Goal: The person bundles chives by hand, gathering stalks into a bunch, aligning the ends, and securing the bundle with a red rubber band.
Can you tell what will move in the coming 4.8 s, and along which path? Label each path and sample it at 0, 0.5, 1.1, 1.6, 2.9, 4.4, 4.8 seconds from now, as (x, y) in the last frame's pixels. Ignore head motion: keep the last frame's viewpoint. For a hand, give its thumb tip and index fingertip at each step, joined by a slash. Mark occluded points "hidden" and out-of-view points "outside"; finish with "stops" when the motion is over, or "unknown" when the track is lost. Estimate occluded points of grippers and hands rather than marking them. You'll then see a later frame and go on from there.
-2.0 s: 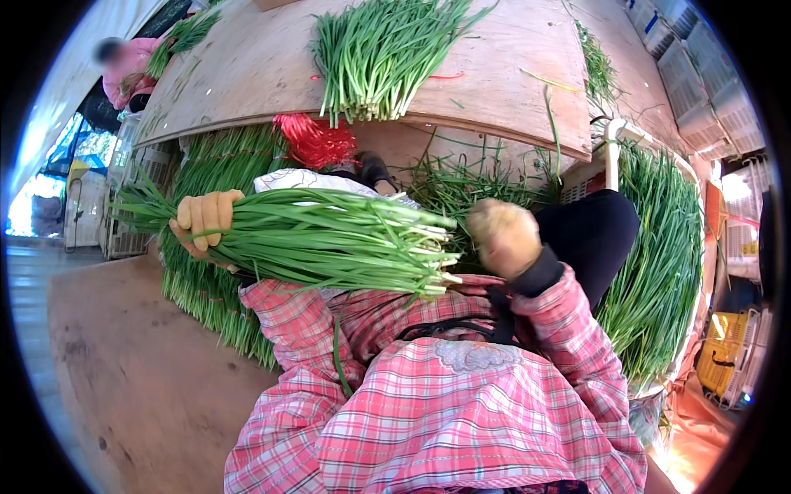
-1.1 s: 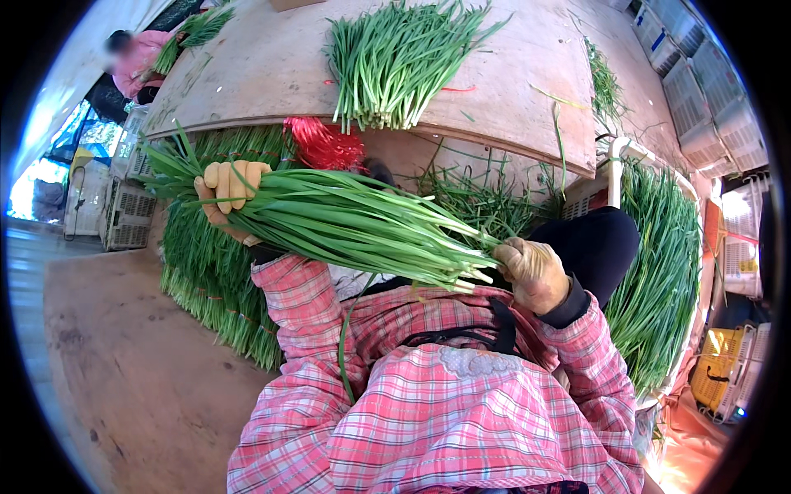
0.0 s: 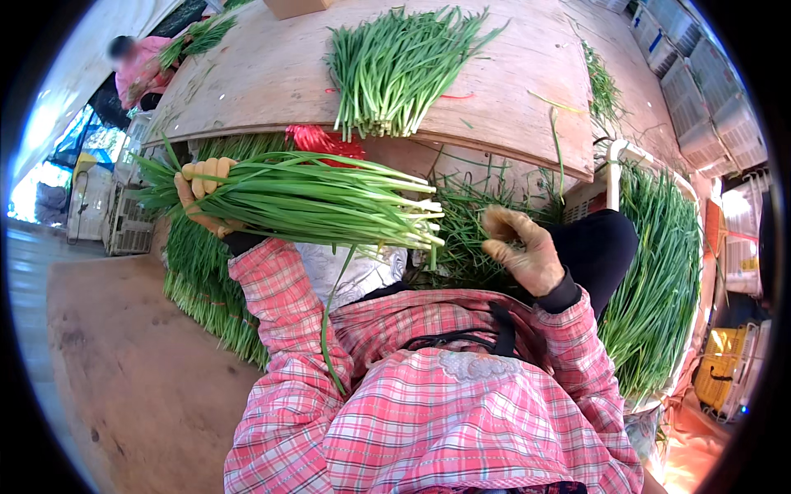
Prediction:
bunch of green chives: (309, 200) (341, 199) (350, 188) (360, 200) (345, 217) (323, 211) (323, 218)
left hand: (179, 179)/(193, 193) (233, 143)/(239, 159) (250, 143)/(261, 140) (261, 167)/(271, 158) (254, 180)/(267, 177) (221, 202)/(231, 193) (225, 199)/(234, 192)
right hand: (485, 244)/(488, 212) (500, 224)/(501, 219) (467, 206)/(473, 202) (461, 224)/(454, 204) (530, 204)/(532, 198) (471, 221)/(476, 208) (476, 248)/(469, 246)

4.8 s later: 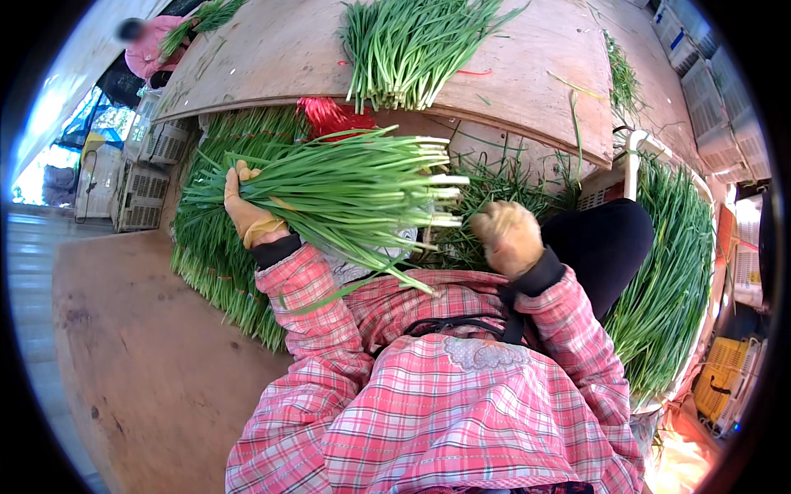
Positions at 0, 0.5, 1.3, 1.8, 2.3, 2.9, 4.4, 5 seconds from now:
bunch of green chives: (331, 191) (346, 189) (346, 174) (340, 184) (334, 190) (334, 189) (369, 177) (344, 185)
left hand: (230, 171)/(240, 164) (248, 163)/(259, 153) (269, 156)/(283, 151) (246, 174)/(261, 167) (224, 171)/(234, 162) (223, 167)/(232, 158) (241, 162)/(248, 167) (220, 180)/(229, 187)
right hand: (488, 229)/(481, 225) (441, 194)/(443, 189) (366, 211)/(365, 190) (529, 198)/(533, 182) (500, 194)/(500, 183) (457, 227)/(454, 218) (531, 193)/(524, 187) (527, 211)/(525, 203)

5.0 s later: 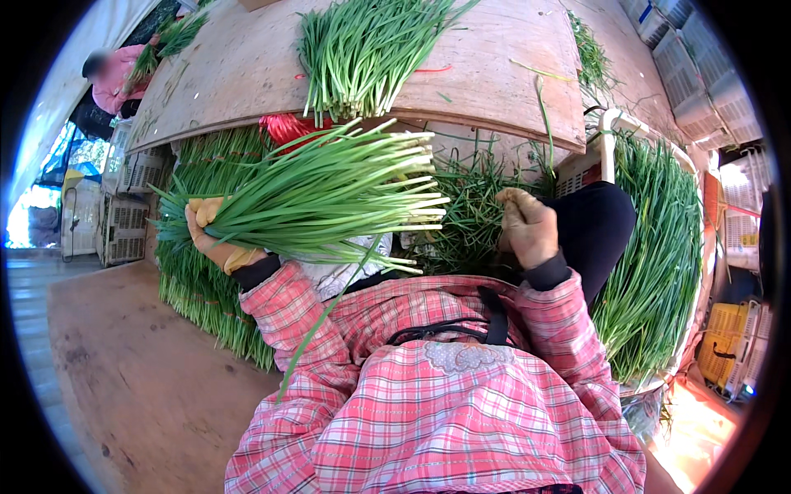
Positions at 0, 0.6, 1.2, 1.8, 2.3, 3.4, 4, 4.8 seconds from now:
bunch of green chives: (311, 201) (325, 196) (324, 204) (307, 211) (312, 223) (312, 218) stops
left hand: (190, 210)/(199, 217) (209, 188)/(220, 208) (224, 176)/(235, 175) (199, 199)/(209, 197) (208, 209)/(218, 216) (216, 205)/(221, 219) (213, 208)/(220, 223) (222, 192)/(233, 212)
right hand: (500, 208)/(499, 200) (432, 187)/(435, 168) (441, 221)/(439, 213) (418, 271)/(412, 265) (509, 165)/(510, 162) (529, 241)/(533, 238) (531, 239)/(536, 236) (498, 256)/(503, 253)

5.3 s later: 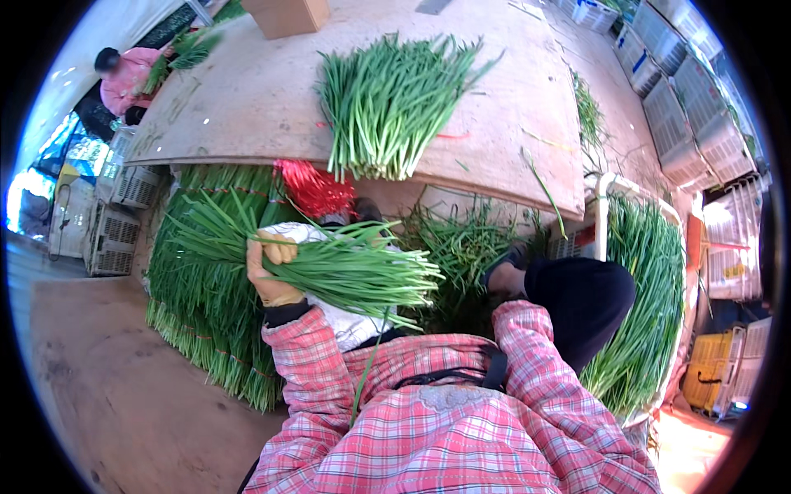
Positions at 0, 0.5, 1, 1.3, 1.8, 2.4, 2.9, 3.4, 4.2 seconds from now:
bunch of green chives: (328, 266) (311, 261) (298, 269) (314, 273) (330, 274) stops
left hand: (250, 235)/(265, 257) (257, 235)/(278, 257) (262, 238)/(282, 258) (256, 249)/(271, 249) (244, 243)/(253, 268) (244, 244)/(251, 267) (240, 245)/(249, 267) (238, 246)/(249, 268) (240, 232)/(247, 258)
right hand: (489, 301)/(488, 295) (498, 284)/(492, 281) (499, 284)/(497, 284) (498, 282)/(498, 281) (506, 266)/(504, 264) (506, 264)/(503, 261) (505, 265)/(502, 261) (608, 221)/(595, 221) (496, 289)/(492, 291)

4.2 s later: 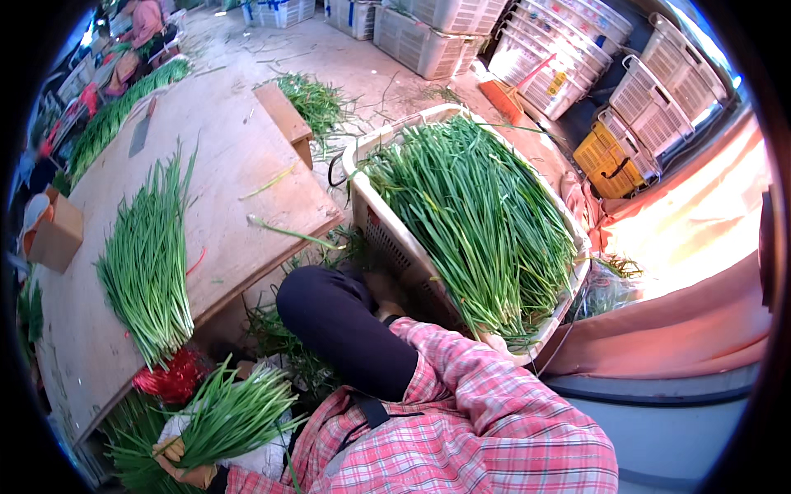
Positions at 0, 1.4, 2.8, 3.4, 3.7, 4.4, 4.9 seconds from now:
bunch of green chives: (222, 422) (219, 423) (205, 432) (199, 423) (188, 435) (127, 374) (163, 397)
left hand: (154, 446)/(174, 459) (154, 445)/(172, 457) (130, 447)/(152, 456) (131, 417)/(145, 418) (119, 437)/(135, 442) (50, 383)/(55, 370) (91, 423)/(95, 417)
right hand: (365, 309)/(364, 313) (417, 280)/(413, 279) (291, 343)/(291, 340) (329, 303)/(333, 304) (345, 318)/(326, 312) (268, 408)/(248, 403) (295, 412)/(285, 406)

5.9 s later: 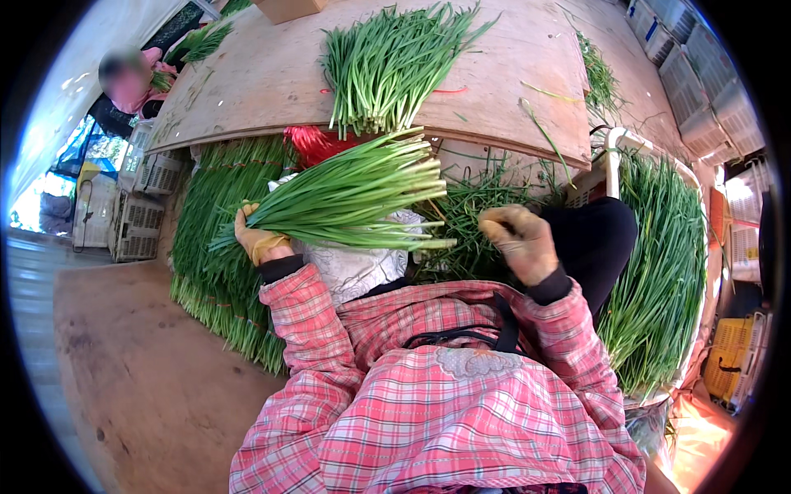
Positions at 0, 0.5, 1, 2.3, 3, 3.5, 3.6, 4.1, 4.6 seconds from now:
bunch of green chives: (334, 200) (334, 204) (343, 196) (346, 216) (342, 219) (319, 211) (325, 213) (316, 212) (339, 207)
left hand: (236, 212)/(244, 203) (240, 212)/(245, 204) (248, 208)/(255, 200) (241, 213)/(247, 204) (238, 203)/(245, 211) (209, 210)/(219, 226) (212, 205)/(221, 222) (202, 215)/(214, 232) (227, 180)/(236, 191)
right hand: (488, 222)/(489, 215) (394, 300)/(385, 291) (432, 205)/(428, 197) (496, 214)/(496, 200) (447, 239)/(455, 226) (490, 265)/(494, 234) (457, 256)/(463, 211) (473, 244)/(471, 229) (457, 261)/(460, 254)

